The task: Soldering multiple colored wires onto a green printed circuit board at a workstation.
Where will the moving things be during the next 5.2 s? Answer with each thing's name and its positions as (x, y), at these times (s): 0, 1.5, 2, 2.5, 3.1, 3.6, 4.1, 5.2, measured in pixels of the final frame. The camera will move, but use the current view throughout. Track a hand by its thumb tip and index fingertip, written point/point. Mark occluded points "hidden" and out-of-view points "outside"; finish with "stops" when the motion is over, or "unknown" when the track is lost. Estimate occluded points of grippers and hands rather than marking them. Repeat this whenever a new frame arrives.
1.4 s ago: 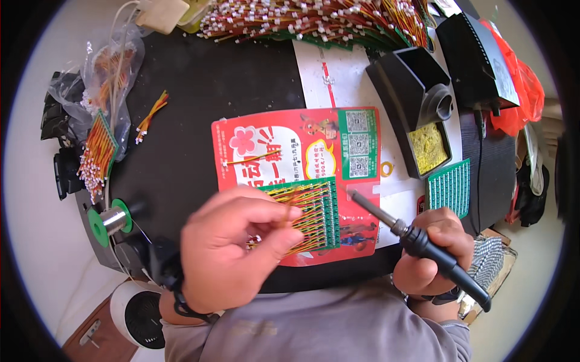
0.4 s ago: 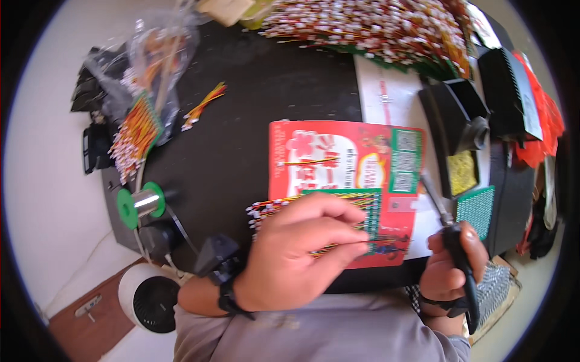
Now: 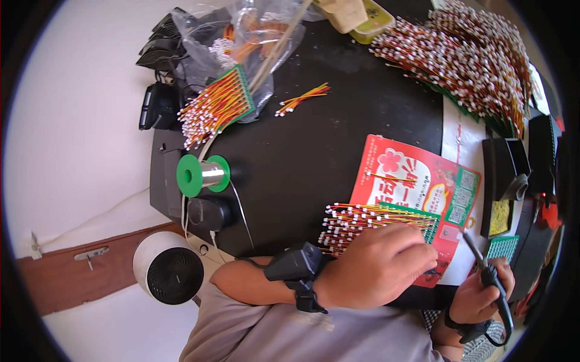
black soldering iron: (489, 275) (461, 281) (457, 275) (458, 275) (463, 278) (458, 274) (464, 278) (457, 275)
colored wire with white connector: (430, 262) (418, 234) (417, 229) (418, 229) (418, 229) (417, 229) (418, 231) (416, 235)
left hand: (423, 267)/(427, 255) (405, 244)/(415, 235) (404, 242)/(415, 231) (406, 242)/(417, 230) (405, 244)/(415, 231) (403, 244)/(417, 230) (400, 244)/(418, 231) (405, 248)/(414, 237)
right hand: (493, 301)/(497, 265) (445, 287)/(470, 274) (444, 283)/(467, 272) (447, 287)/(467, 274) (449, 287)/(472, 276) (443, 281)/(469, 270) (453, 288)/(474, 275) (450, 285)/(466, 276)

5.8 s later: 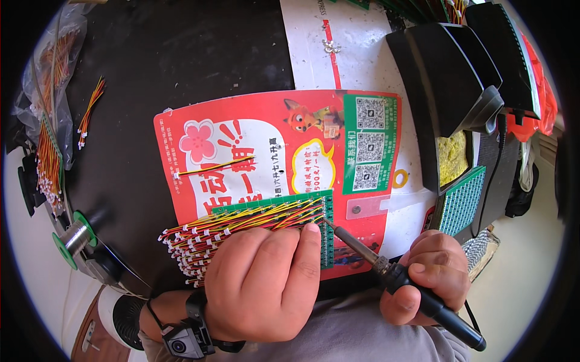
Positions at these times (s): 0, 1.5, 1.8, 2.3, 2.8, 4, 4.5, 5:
black soldering iron: (396, 278) (404, 282) (402, 283) (415, 271) (418, 274) (424, 283) (425, 285) (427, 288)
small bunch of colored wires: (91, 109) (91, 109) (91, 109) (91, 109) (103, 119) (200, 141) stops
colored wire with white connector: (214, 168) (214, 168) (214, 168) (214, 168) (214, 168) (214, 168) (219, 161) (280, 235)
left hand: (299, 248)/(303, 231) (300, 244)/(305, 227) (291, 240)/(300, 223) (85, 149)/(75, 121) (94, 137)/(93, 121) (156, 172)/(150, 156) (179, 174)/(174, 167) (175, 196)/(169, 195)
right hand: (385, 305)/(415, 271) (381, 299)/(420, 277) (382, 306)/(420, 277) (413, 283)/(436, 263) (413, 279)/(436, 264) (412, 298)/(441, 275) (416, 303)/(445, 273) (410, 304)/(444, 276)

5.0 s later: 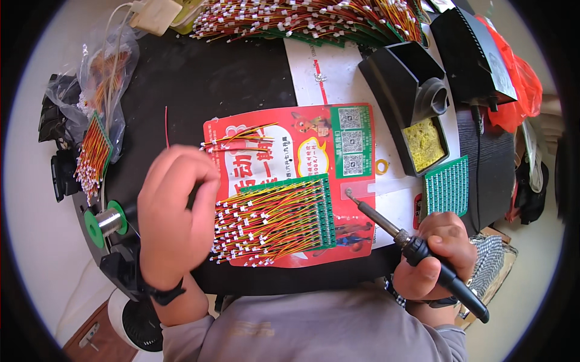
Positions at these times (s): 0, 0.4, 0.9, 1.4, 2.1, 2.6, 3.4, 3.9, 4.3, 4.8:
black soldering iron: (417, 252) (417, 262) (403, 250) (397, 248) (387, 247) (389, 246) (396, 249) (393, 248) (389, 248) (395, 249)
colored wire with white connector: (288, 211) (334, 259) (331, 242) (320, 216) (311, 207) stops
left hand: (213, 178)/(209, 175) (315, 268)/(316, 260) (307, 242)/(323, 234) (306, 232)/(311, 215) (297, 228)/(307, 210) (300, 228)/(308, 211) (300, 228)/(310, 210) (302, 231)/(312, 215) (307, 230)/(309, 218) (300, 231)/(311, 212)
right hand: (404, 268)/(432, 240) (401, 278)/(432, 250) (401, 268)/(419, 239) (394, 268)/(414, 239) (370, 261)/(403, 239) (369, 263)/(404, 239) (379, 270)/(411, 243) (377, 266)/(409, 243) (373, 263)/(403, 241) (379, 265)/(411, 243)

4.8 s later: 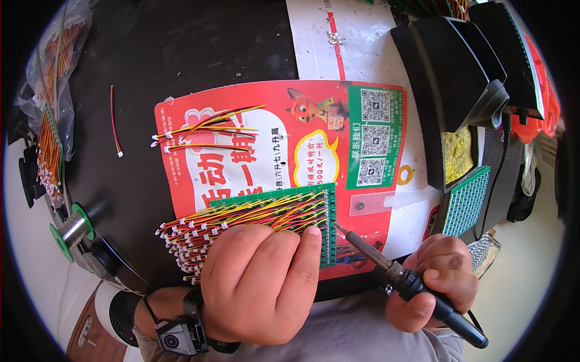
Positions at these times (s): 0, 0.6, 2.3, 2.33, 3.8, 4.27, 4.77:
black soldering iron: (409, 283) (399, 283) (420, 274) (419, 275) (404, 283) (401, 287) (395, 284)
colored wire with white connector: (113, 121) (113, 121) (137, 125) (137, 125) (328, 265) (313, 230) (312, 227)
left hand: (292, 246)/(309, 229) (288, 246)/(308, 229) (123, 147)/(113, 126) (121, 148)/(113, 127) (297, 260)/(322, 250) (291, 249)/(306, 235) (291, 249)/(306, 232)
right hand: (389, 303)/(427, 276) (381, 299)/(418, 276) (425, 288)/(437, 262) (425, 288)/(437, 262) (391, 291)/(423, 274) (390, 299)/(417, 279) (378, 296)/(414, 277)

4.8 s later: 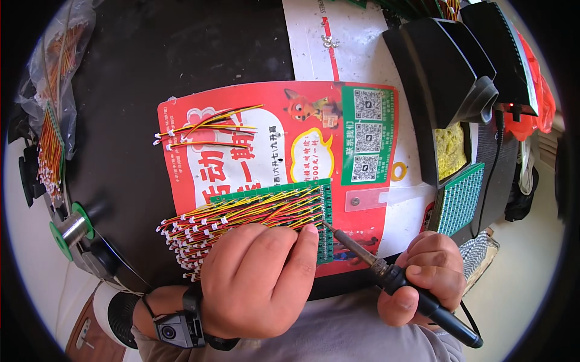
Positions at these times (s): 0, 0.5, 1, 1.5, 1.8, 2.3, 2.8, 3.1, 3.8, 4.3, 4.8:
black soldering iron: (392, 279) (399, 280) (395, 281) (394, 281) (403, 283) (395, 282) (403, 283) (398, 283) (393, 281) (407, 285) (414, 278)
left hand: (289, 246)/(304, 228) (290, 247)/(305, 227) (299, 252)/(305, 238) (299, 253)/(303, 235) (298, 251)/(302, 235) (298, 254)/(302, 238) (299, 252)/(303, 238) (299, 254)/(303, 236) (296, 250)/(303, 234) (297, 247)/(304, 234) (159, 158)/(156, 147)
right hand: (376, 291)/(411, 271) (383, 295)/(417, 273) (383, 298)/(415, 276) (390, 300)/(411, 276) (382, 300)/(417, 277) (391, 303)/(412, 275) (395, 305)/(421, 278) (382, 300)/(417, 277) (386, 300)/(413, 276) (398, 307)/(424, 279) (422, 296)/(432, 271)

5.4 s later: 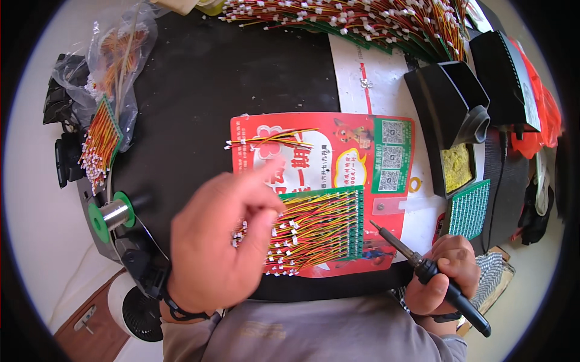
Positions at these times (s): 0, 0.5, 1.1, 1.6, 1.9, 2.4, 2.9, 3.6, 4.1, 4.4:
black soldering iron: (428, 271) (423, 272) (421, 274) (415, 275) stops
colored wire with white connector: (306, 223) (338, 281) (360, 262) (340, 234) stops
left hand: (265, 210)/(274, 195) (336, 262)/(340, 258) (334, 263)/(351, 250) (328, 244)/(340, 235) (327, 244)/(337, 234) (326, 244)/(340, 232) (334, 250)/(338, 238) stops
right hand: (430, 284)/(442, 263) (416, 284)/(437, 266) (413, 285)/(435, 268) (404, 285)/(429, 270) (399, 282)/(425, 268) (398, 284)/(426, 269) stops

